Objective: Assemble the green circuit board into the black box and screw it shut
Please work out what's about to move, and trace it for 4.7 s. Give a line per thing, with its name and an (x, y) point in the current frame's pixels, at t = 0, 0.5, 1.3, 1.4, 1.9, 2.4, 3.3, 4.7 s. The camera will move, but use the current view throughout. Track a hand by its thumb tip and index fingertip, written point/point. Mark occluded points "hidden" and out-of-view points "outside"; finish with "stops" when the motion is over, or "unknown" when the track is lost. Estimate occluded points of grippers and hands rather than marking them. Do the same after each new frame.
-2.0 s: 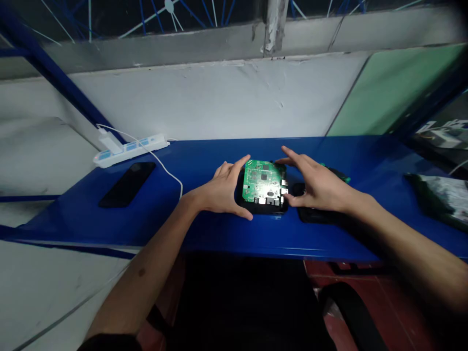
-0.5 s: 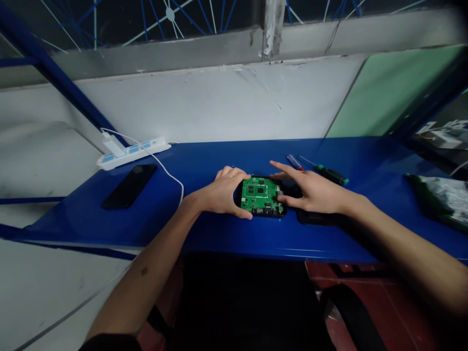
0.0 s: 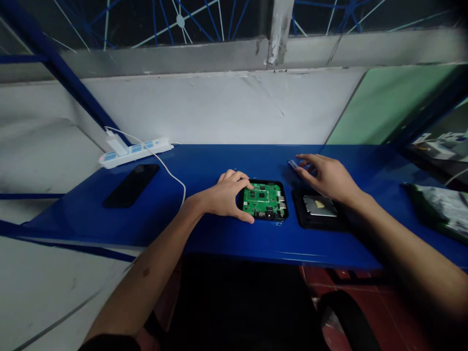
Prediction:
green circuit board: (264, 200) (261, 215) stops
black box base: (263, 201) (264, 199) (262, 200) (262, 200) (263, 200) (266, 216) stops
black box lid with label: (320, 210) (320, 210) (319, 208) (321, 209) (325, 215) (270, 180) (263, 182) (273, 185)
right hand: (298, 168)/(295, 158) (291, 165)/(289, 158) (331, 214)/(321, 183) (338, 223)/(326, 186) (349, 236)/(332, 189) (285, 209)/(284, 153) (273, 213)/(277, 158) (272, 214)/(280, 155)

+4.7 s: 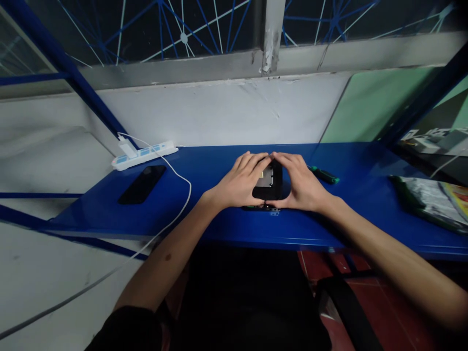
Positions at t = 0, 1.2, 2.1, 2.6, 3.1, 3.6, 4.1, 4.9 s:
black box lid with label: (268, 179) (263, 176) (264, 179) (264, 180) (265, 181) (263, 189) stops
left hand: (268, 204)/(276, 156) (259, 200)/(254, 149) (259, 204)/(255, 154) (259, 203)/(255, 153) (259, 206)/(256, 154) (259, 210)/(259, 164) (258, 213)/(261, 169) (258, 214)/(263, 180)
right hand: (268, 205)/(272, 152) (270, 204)/(279, 147) (271, 205)/(276, 149) (274, 205)/(279, 148) (275, 207)/(277, 150) (273, 212)/(268, 163) (273, 213)/(267, 165) (273, 212)/(266, 170)

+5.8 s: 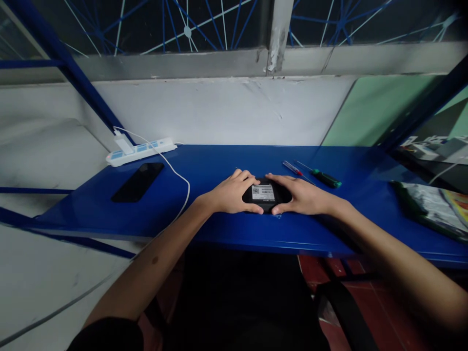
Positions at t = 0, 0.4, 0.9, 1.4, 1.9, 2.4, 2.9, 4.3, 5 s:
screwdriver with clear and red handle: (296, 171) (296, 171) (284, 160) (277, 160) (273, 163) (278, 158) (288, 159) (264, 161) (253, 166)
left hand: (263, 215)/(262, 185) (263, 214)/(261, 185) (264, 214)/(261, 188) (262, 219)/(262, 187) (261, 220)/(263, 187) (260, 224)/(262, 188) (260, 216)/(259, 184) (261, 215)/(260, 185) (269, 219)/(266, 187)
right hand: (272, 214)/(266, 176) (285, 166)/(283, 158) (285, 162)/(282, 153) (284, 153)/(294, 145) (281, 158)/(289, 151) (289, 149)/(299, 142) (296, 143)/(303, 137) (276, 159)/(280, 156) (264, 166)/(268, 163)

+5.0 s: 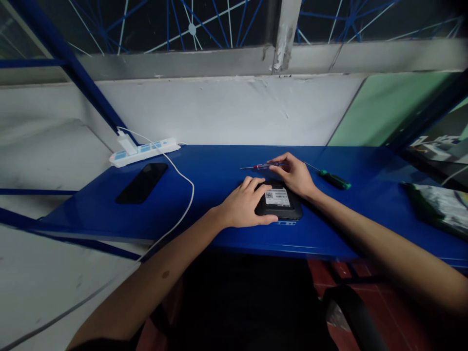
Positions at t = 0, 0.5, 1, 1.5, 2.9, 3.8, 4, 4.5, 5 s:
black box base: (279, 216) (282, 216) (274, 210) stops
screwdriver with clear and red handle: (260, 167) (272, 158) (298, 168) (296, 176) (286, 165) (260, 174) (260, 175) (274, 168) (277, 175)
left hand: (277, 221)/(272, 188) (280, 221)/(272, 188) (271, 215)/(266, 185) (270, 213)/(265, 184) (254, 182)/(257, 179) (233, 178)/(242, 176) (235, 181)/(246, 179) (235, 178)/(245, 177) (264, 216)/(262, 179)
right hand: (270, 167)/(274, 164) (283, 154)/(287, 151) (305, 150)/(302, 148) (297, 157)/(295, 157) (300, 150)/(300, 150) (271, 170)/(274, 166) (271, 170)/(273, 165) (287, 155)/(288, 156) (287, 158)/(287, 158)

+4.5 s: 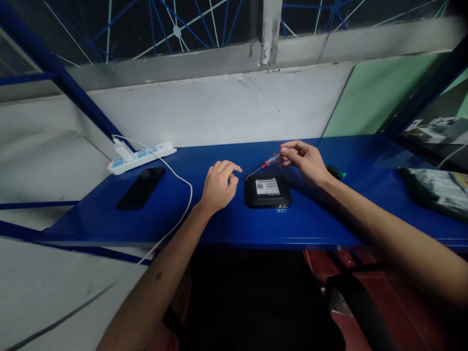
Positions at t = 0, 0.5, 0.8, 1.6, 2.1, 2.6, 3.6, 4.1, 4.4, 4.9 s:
screwdriver with clear and red handle: (268, 163) (272, 170) (271, 172) (270, 172) (271, 171) (293, 155) (289, 157) stops
left hand: (231, 176)/(241, 174) (262, 211)/(258, 175) (261, 210)/(258, 175) (261, 208)/(256, 189) (260, 207)/(254, 196) (263, 208)/(259, 179) (263, 207)/(256, 174) stops
right hand: (280, 150)/(281, 150) (280, 153)/(281, 153) (277, 155)/(280, 154) (278, 156)/(280, 156) (278, 154)/(281, 154) (300, 136)/(302, 131) (292, 140)/(295, 133) (290, 143)/(293, 131) (292, 140)/(292, 132) (296, 138)/(294, 131)

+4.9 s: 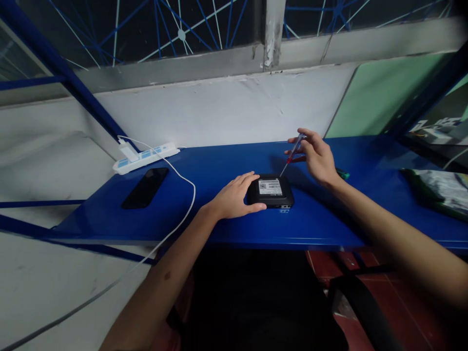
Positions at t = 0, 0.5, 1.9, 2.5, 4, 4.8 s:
black box base: (271, 205) (272, 204) (272, 205) (271, 205) (271, 191) (270, 191)
black box lid with label: (271, 189) (270, 189) (270, 188) (270, 189) (269, 177) (270, 177)
left hand: (266, 207)/(259, 176) (267, 207)/(259, 176) (266, 207)/(259, 176) (266, 208)/(259, 175) (266, 194)/(260, 163) (265, 193)/(259, 164)

